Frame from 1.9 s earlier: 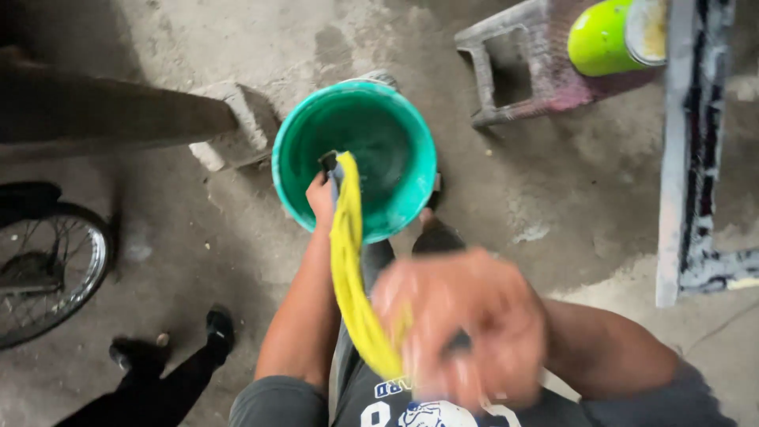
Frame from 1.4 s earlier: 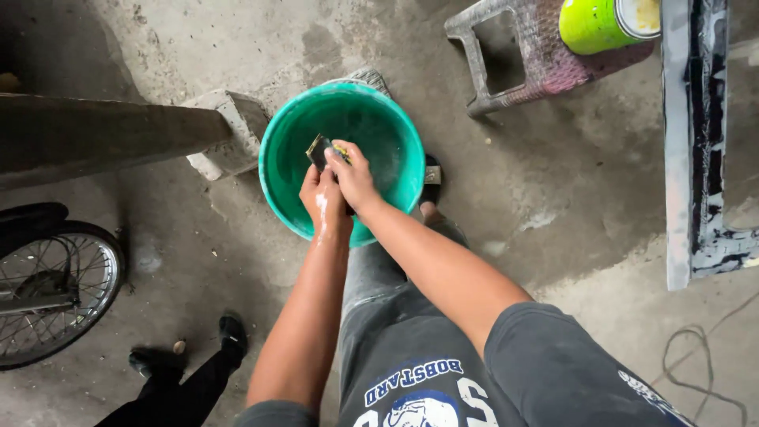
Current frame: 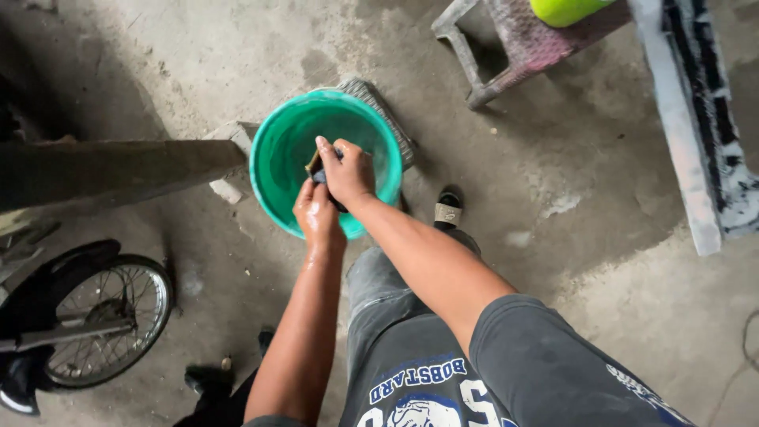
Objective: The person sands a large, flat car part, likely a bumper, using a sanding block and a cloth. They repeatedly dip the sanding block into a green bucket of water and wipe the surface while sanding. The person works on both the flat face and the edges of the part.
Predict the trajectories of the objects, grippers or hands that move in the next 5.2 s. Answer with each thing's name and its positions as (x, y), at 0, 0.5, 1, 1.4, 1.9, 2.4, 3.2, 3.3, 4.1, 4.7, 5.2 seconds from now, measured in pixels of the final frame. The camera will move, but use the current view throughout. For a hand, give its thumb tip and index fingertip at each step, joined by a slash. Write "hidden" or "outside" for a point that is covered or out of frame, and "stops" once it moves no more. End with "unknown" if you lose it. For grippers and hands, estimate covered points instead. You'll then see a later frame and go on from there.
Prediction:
sanding block with dark sandpaper: (314, 166) (418, 111) (451, 60) (457, 36) (454, 42) (474, 25) (505, 45) (516, 47) outside outside outside
yellow and gray cloth: (323, 176) (440, 126) (502, 5) (514, 33) outside outside (521, 36) (528, 42) outside outside outside
left hand: (323, 183)/(330, 178) (422, 123)/(424, 118) (458, 75)/(454, 68) (462, 49)/(452, 39) (460, 53)/(450, 45) (477, 39)/(467, 23) (511, 58)/(499, 43) (522, 61)/(510, 42) outside outside outside
right hand: (320, 140)/(334, 162) (446, 85)/(441, 90) (498, 46)/(493, 23) (518, 62)/(506, 43) (496, 27)/(484, 2) (506, 7)/outside (563, 77)/(536, 66) (563, 72)/(542, 66) outside outside outside

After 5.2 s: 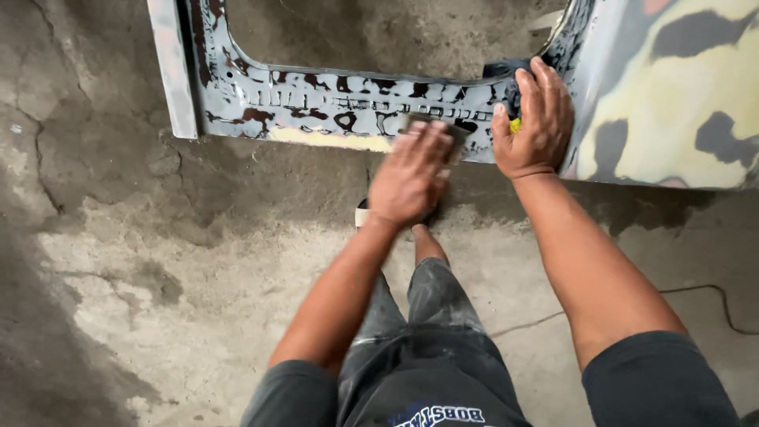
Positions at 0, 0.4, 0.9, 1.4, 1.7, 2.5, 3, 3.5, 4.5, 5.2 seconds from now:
sanding block with dark sandpaper: (435, 133) (433, 140) (407, 128) (339, 137) (448, 136) (458, 143) (420, 101) (416, 98) (414, 87) (458, 109)
yellow and gray cloth: (510, 90) (499, 88) (510, 92) (506, 94) (509, 87) (512, 87) (523, 81) (521, 79) (526, 77) (535, 71)
left hand: (427, 168)/(425, 128) (446, 179)/(427, 130) (431, 171)/(408, 123) (396, 159)/(357, 125) (463, 183)/(439, 131) (478, 184)/(454, 130) (450, 145)/(423, 96) (414, 125)/(406, 94) (421, 110)/(417, 87) (427, 119)/(435, 85)
right hand: (502, 106)/(518, 73) (489, 107)/(512, 73) (489, 112)/(513, 78) (499, 115)/(520, 81) (500, 112)/(521, 79) (502, 108)/(526, 74) (506, 108)/(529, 74) (508, 105)/(532, 71) (508, 100)/(536, 64) (514, 95)/(537, 63)

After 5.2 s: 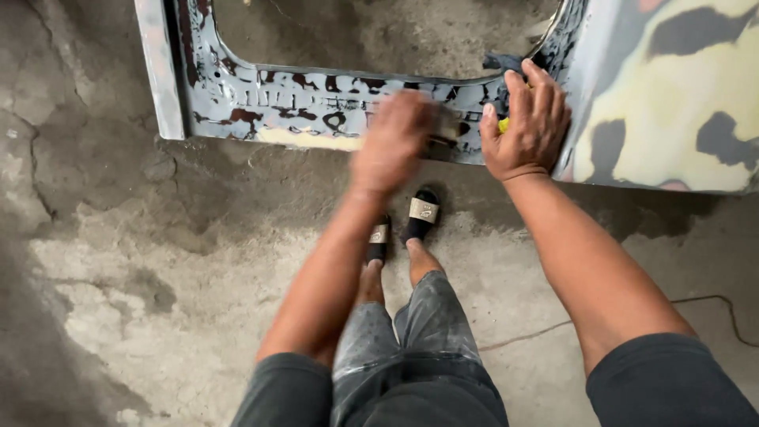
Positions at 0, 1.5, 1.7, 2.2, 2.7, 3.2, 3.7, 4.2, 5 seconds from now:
sanding block with dark sandpaper: (432, 121) (380, 149) (459, 177) (436, 172) (402, 167) (357, 143) (340, 134) (350, 132) (371, 139)
yellow and gray cloth: (503, 83) (499, 89) (497, 89) (504, 90) (497, 91) (493, 87) (488, 84) (491, 86) (488, 95)
left hand: (401, 132)/(408, 98) (381, 171)/(385, 142) (439, 191)/(449, 162) (417, 184)/(418, 156) (386, 179)/(390, 152) (358, 156)/(360, 132) (354, 148)/(352, 124) (355, 148)/(362, 119) (380, 156)/(375, 127)
right hand: (484, 107)/(505, 75) (486, 110)/(501, 79) (485, 110)/(501, 78) (489, 111)/(507, 78) (484, 113)/(502, 79) (484, 111)/(502, 89) (484, 103)/(498, 106) (484, 109)/(496, 96) (488, 111)/(502, 100)

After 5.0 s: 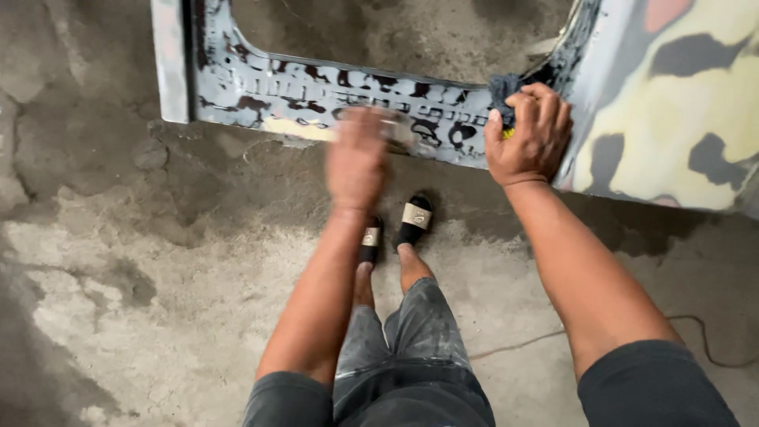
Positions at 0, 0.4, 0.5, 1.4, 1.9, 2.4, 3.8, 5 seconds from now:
sanding block with dark sandpaper: (382, 126) (429, 138) (348, 119) (337, 139) (348, 132) (359, 117) (418, 94) (442, 105)
yellow and gray cloth: (504, 97) (510, 96) (509, 95) (508, 98) (512, 96) stops
left hand: (388, 144)/(387, 114) (406, 157)/(421, 126) (369, 136)/(369, 110) (360, 157)/(368, 127) (365, 145)/(373, 127) (374, 126)/(378, 107) (396, 112)/(401, 78) (423, 122)/(435, 90)

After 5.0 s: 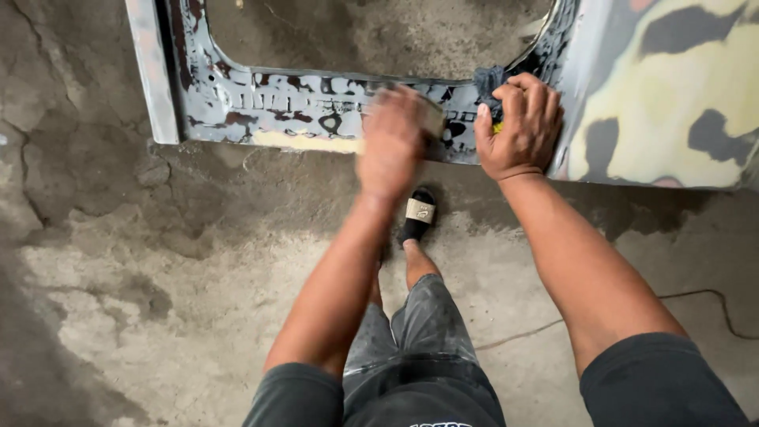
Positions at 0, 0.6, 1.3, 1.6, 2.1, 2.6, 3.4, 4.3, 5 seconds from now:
sanding block with dark sandpaper: (417, 113) (424, 142) (407, 136) (353, 140) (344, 131) (363, 129) (417, 164) (399, 157) (382, 153)
left hand: (401, 132)/(408, 99) (402, 168)/(413, 143) (406, 161)/(413, 132) (369, 162)/(372, 130) (364, 157)/(368, 123) (371, 152)/(371, 118) (424, 185)/(431, 160) (391, 176)/(396, 145) (388, 163)/(392, 150)

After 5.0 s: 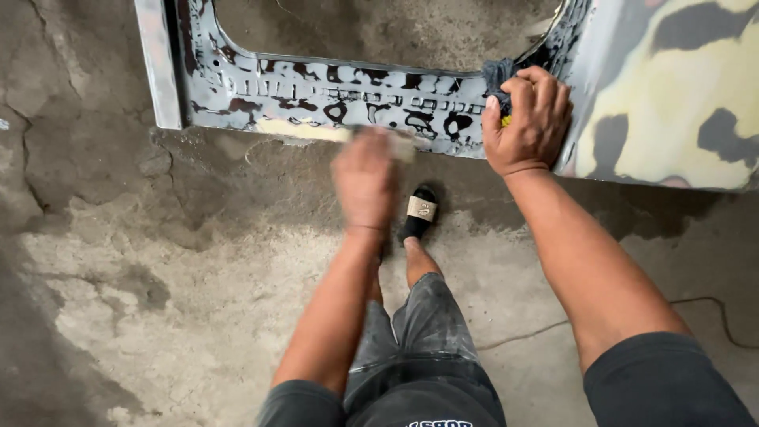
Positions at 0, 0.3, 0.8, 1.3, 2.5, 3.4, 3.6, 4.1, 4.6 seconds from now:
sanding block with dark sandpaper: (385, 144) (333, 134) (393, 129) (421, 145) (298, 121) (253, 150) (257, 155) (372, 155) (353, 135)
yellow and gray cloth: (499, 83) (505, 84) (500, 78) (503, 88) (493, 85) (283, 117) (309, 127) (486, 117) (484, 113)
left hand: (391, 155)/(397, 142) (337, 150)/(344, 124) (382, 150)/(385, 119) (408, 160)/(415, 130) (314, 139)/(306, 110) (259, 171)/(250, 141) (263, 172)/(254, 143) (362, 166)/(363, 139) (342, 156)/(350, 130)
right hand: (493, 100)/(508, 89) (500, 102)/(514, 89) (499, 100)/(509, 88) (493, 105)/(507, 93) (489, 107)/(499, 95) (267, 145)/(270, 139) (320, 144)/(324, 140) (493, 122)/(492, 93) (470, 117)/(480, 103)

